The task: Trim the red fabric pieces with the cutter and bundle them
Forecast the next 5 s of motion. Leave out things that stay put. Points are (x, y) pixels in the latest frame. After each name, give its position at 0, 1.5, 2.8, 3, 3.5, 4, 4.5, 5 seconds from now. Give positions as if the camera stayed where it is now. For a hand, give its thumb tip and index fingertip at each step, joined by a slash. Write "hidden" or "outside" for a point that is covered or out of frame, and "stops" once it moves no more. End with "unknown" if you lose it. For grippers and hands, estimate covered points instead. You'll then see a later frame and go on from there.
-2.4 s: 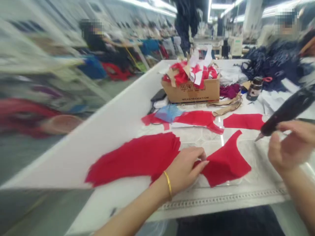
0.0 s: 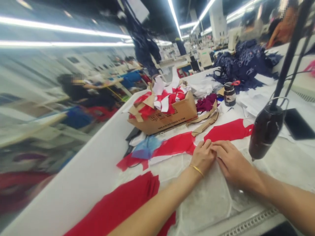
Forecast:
red fabric piece: (227, 131) (215, 178) (224, 173) (224, 173) (222, 175) (219, 175) stops
sheer red mesh piece: (175, 144) (175, 144) (175, 144) (175, 144) (175, 144) (175, 144) (175, 146) (188, 156)
right hand: (217, 156)/(209, 150) (240, 190)/(237, 192) (271, 164)/(276, 166) (271, 173)/(275, 166) (260, 176)/(266, 175) (228, 169)/(224, 160) (197, 159)/(197, 158) (214, 172)/(217, 172)

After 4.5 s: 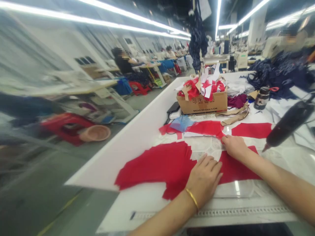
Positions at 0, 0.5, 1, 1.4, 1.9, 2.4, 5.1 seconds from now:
black electric cutter: (289, 123) (289, 123) (289, 123) (289, 123) (289, 123) (306, 121) (284, 118)
sheer red mesh piece: (207, 128) (220, 137) (237, 159) (240, 160) (242, 162) (238, 161) (238, 161)
left hand: (220, 171)/(222, 164) (216, 140)/(215, 141) (216, 165)/(217, 169) (226, 171)/(228, 172) (229, 176)/(236, 172) (278, 202)/(284, 186) (270, 202)/(258, 166)
right hand: (226, 143)/(225, 143) (250, 153)/(248, 155) (283, 169)/(274, 168) (295, 171)/(287, 171) (300, 164)/(295, 154) (279, 133)/(284, 130) (264, 120)/(270, 116)

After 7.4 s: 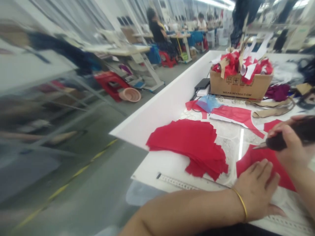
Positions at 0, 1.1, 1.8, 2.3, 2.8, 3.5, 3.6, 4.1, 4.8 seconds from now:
black electric cutter: (298, 133) (314, 130) (306, 135) outside outside outside outside outside outside
left hand: (290, 222)/(276, 172) (289, 220)/(274, 172) (284, 218)/(273, 175) (282, 192)/(272, 159) (282, 194)/(272, 160) (283, 197)/(275, 163) (283, 196)/(275, 163) (282, 195)/(276, 164) (260, 164)/(274, 157)
right hand: (278, 124)/(288, 119) (274, 129)/(282, 122) (266, 135)/(274, 134) (298, 121)/(304, 116) unknown

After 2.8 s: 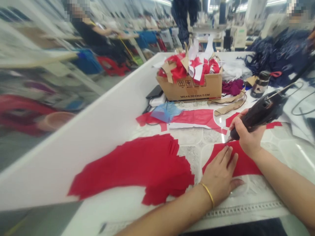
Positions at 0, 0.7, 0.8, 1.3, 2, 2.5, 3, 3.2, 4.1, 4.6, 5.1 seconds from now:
black electric cutter: (267, 112) (274, 111) (274, 111) (278, 111) (291, 119) (277, 154) (288, 155) (291, 151) outside outside (271, 156)
left hand: (245, 184)/(235, 154) (246, 187)/(239, 156) (247, 186)/(239, 156) (246, 186)/(239, 157) (224, 164)/(235, 152) (229, 164)/(235, 152) (222, 160)/(233, 153) (221, 158)/(232, 151) (222, 157)/(232, 152) (224, 157)/(233, 152) (228, 163)/(233, 162)

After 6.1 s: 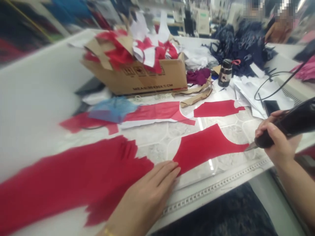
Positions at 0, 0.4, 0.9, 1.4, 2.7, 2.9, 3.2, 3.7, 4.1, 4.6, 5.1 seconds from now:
black electric cutter: (288, 125) (292, 122) (258, 129) hidden hidden hidden hidden hidden hidden hidden hidden
red fabric piece: (204, 146) (204, 146) (202, 149) (142, 132) (11, 200) hidden hidden hidden hidden hidden hidden
sheer red mesh piece: (204, 145) (204, 145) (204, 147) (152, 127) hidden hidden hidden hidden hidden hidden hidden
stack of red fabric pieces: (79, 182) (79, 182) (79, 182) (79, 182) (79, 182) (79, 182) (73, 188) (83, 186) (76, 185) (68, 191) (64, 193)
left hand: (172, 183)/(181, 171) (175, 182)/(180, 173) (162, 175)/(164, 179) outside (90, 220)/(120, 191) (97, 214)/(121, 194) (80, 201)/(94, 187) (51, 188)/(58, 182) (53, 185)/(68, 176) (42, 192)/(59, 177) (45, 194)/(56, 175)
right hand: (265, 124)/(273, 116) (265, 124)/(270, 119) (247, 162)/(249, 153) unknown

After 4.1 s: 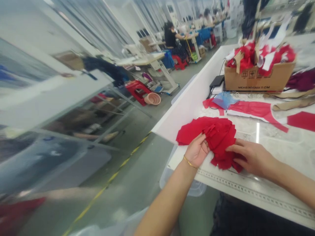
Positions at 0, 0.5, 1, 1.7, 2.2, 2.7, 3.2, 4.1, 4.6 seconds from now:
left hand: (209, 131)/(212, 130) (211, 133)/(212, 129) (219, 135)/(215, 127) (215, 131)/(213, 127) (219, 136)/(216, 129) (218, 133)/(216, 127) (223, 139)/(217, 128) (215, 132)/(213, 127) (218, 135)/(215, 126)
right hand: (236, 157)/(227, 152) (223, 138)/(226, 139) (234, 146)/(233, 145) (238, 149)/(238, 152) (219, 131)/(217, 132) (227, 146)/(225, 148) (222, 135)/(220, 136) (230, 135)/(228, 140) (223, 129)/(222, 135)

